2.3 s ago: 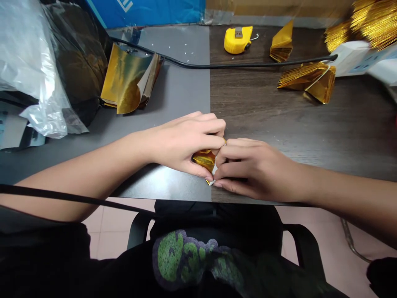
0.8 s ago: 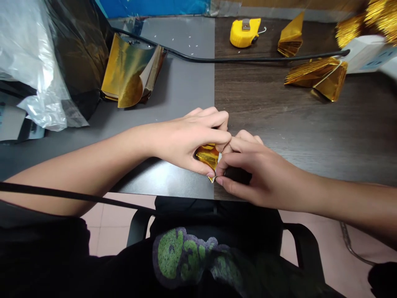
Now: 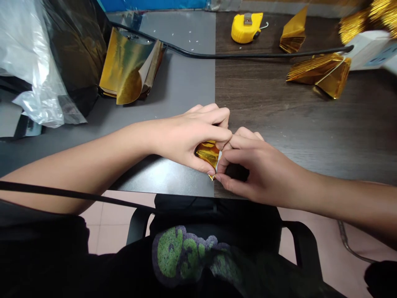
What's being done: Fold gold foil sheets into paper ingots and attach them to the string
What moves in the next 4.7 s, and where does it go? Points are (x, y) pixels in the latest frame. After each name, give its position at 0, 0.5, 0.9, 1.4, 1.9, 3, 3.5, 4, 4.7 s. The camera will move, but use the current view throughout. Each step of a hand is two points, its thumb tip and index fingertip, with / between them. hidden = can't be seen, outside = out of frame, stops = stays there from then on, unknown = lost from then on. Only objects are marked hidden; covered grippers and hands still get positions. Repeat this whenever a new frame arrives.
folded gold foil sheet: (209, 156) (209, 156) (209, 156) (208, 155) (208, 154) (212, 157) (213, 150) (214, 154) (221, 176)
left hand: (215, 173)/(217, 154) (216, 176)/(215, 156) (215, 172)/(214, 157) (213, 171)/(213, 155) (214, 172)/(214, 157) (213, 180)/(214, 153) (204, 174)/(242, 125) (203, 173)/(225, 141) (198, 205)/(200, 190)
right hand: (220, 174)/(222, 178) (219, 172)/(220, 174) (224, 172)/(223, 173) (219, 176)/(223, 174) (214, 173)/(224, 173) (238, 166)/(232, 152) (238, 148)/(232, 149) (236, 144)/(228, 149) (249, 205)/(236, 186)

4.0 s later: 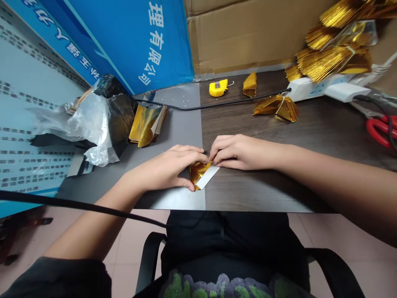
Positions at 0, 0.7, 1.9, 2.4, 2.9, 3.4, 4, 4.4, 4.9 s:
folded gold foil sheet: (203, 174) (210, 191) (209, 195) (209, 195) (209, 195) (209, 196) (205, 194) (208, 192) (208, 193)
left hand: (196, 190)/(209, 164) (194, 218)/(195, 204) (192, 205)/(190, 206) (192, 203)/(189, 206) (191, 201)/(188, 205) (190, 200)/(186, 208) (189, 197)/(183, 206) (198, 217)/(202, 199) (196, 215)/(196, 199)
right hand: (217, 165)/(214, 169) (236, 215)/(222, 198) (228, 199)/(230, 201) (229, 196)/(230, 200) (229, 194)/(232, 200) (229, 193)/(232, 200) (218, 220)/(211, 195) (216, 217)/(211, 195) (221, 216)/(217, 195)

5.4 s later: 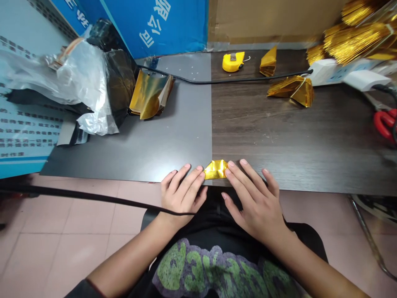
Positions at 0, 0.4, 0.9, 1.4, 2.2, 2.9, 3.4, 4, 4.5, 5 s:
folded gold foil sheet: (216, 170) (223, 165) (227, 170) (226, 169) (251, 97) (248, 93) (237, 84) (228, 92) (226, 98) hidden
string-tied bundle of gold paper ingots: (292, 89) (292, 89) (292, 89) (292, 89) (292, 89) (289, 87) (257, 81) (248, 90) (245, 96) (244, 96)
left hand: (203, 184)/(205, 174) (223, 191)/(224, 168) (223, 189)/(223, 167) (219, 189)/(223, 168) (247, 92)/(241, 84) (237, 98)/(231, 98) (232, 90)/(223, 94) (234, 94)/(229, 90) (235, 100)/(223, 99) (236, 99)/(228, 95)
right hand: (226, 190)/(224, 171) (229, 190)/(224, 172) (240, 188)/(244, 172) (233, 188)/(228, 173) (279, 97)/(263, 102) (289, 96)/(301, 65) (254, 91)/(251, 74) (249, 98)/(249, 73) (248, 103)/(244, 78) (245, 103)/(241, 82)

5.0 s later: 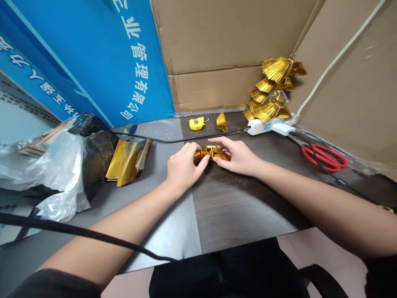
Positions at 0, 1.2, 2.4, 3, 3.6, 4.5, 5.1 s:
left hand: (206, 156)/(199, 153) (207, 156)/(200, 153) (206, 153)/(201, 150) (205, 152)/(202, 148) (208, 156)/(208, 153) (207, 157)/(209, 153) (205, 156)/(205, 157)
right hand: (214, 158)/(206, 143) (211, 163)/(204, 147) (214, 159)/(206, 144) (214, 158)/(205, 141) (217, 158)/(207, 152) (211, 157)/(211, 152) (211, 159)/(213, 158)

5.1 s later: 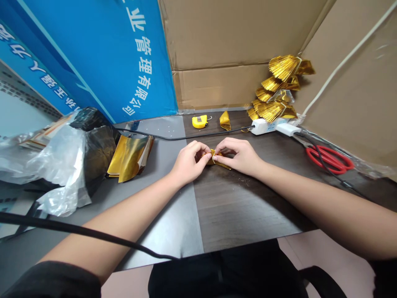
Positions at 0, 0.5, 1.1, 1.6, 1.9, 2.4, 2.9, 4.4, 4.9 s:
left hand: (208, 155)/(208, 155) (209, 155)/(209, 155) (209, 155)/(209, 157) (209, 155)/(209, 154) (209, 154)/(209, 155) (210, 155)/(210, 156) (209, 162)/(205, 160) (210, 161)/(203, 162) (210, 162)/(204, 163)
right hand: (214, 157)/(216, 157) (214, 157)/(214, 156) (212, 157)/(210, 153) (213, 158)/(215, 154) (213, 159)/(213, 154) (214, 158)/(210, 153) (215, 166)/(209, 151) (213, 164)/(213, 159) (211, 165)/(212, 159)

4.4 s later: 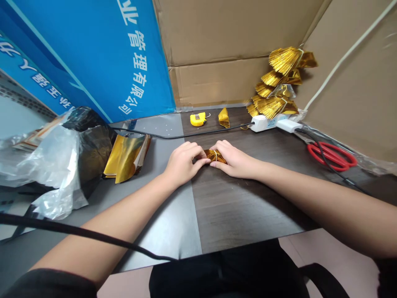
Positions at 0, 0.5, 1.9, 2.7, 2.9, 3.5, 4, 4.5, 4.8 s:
left hand: (208, 159)/(201, 161) (209, 161)/(202, 162) (212, 161)/(205, 157) stops
right hand: (211, 163)/(211, 157) (210, 164)/(211, 158) (211, 163)/(217, 161) (217, 161)/(220, 160) (218, 161)/(221, 160) (214, 161)/(210, 158) (213, 163)/(207, 156) stops

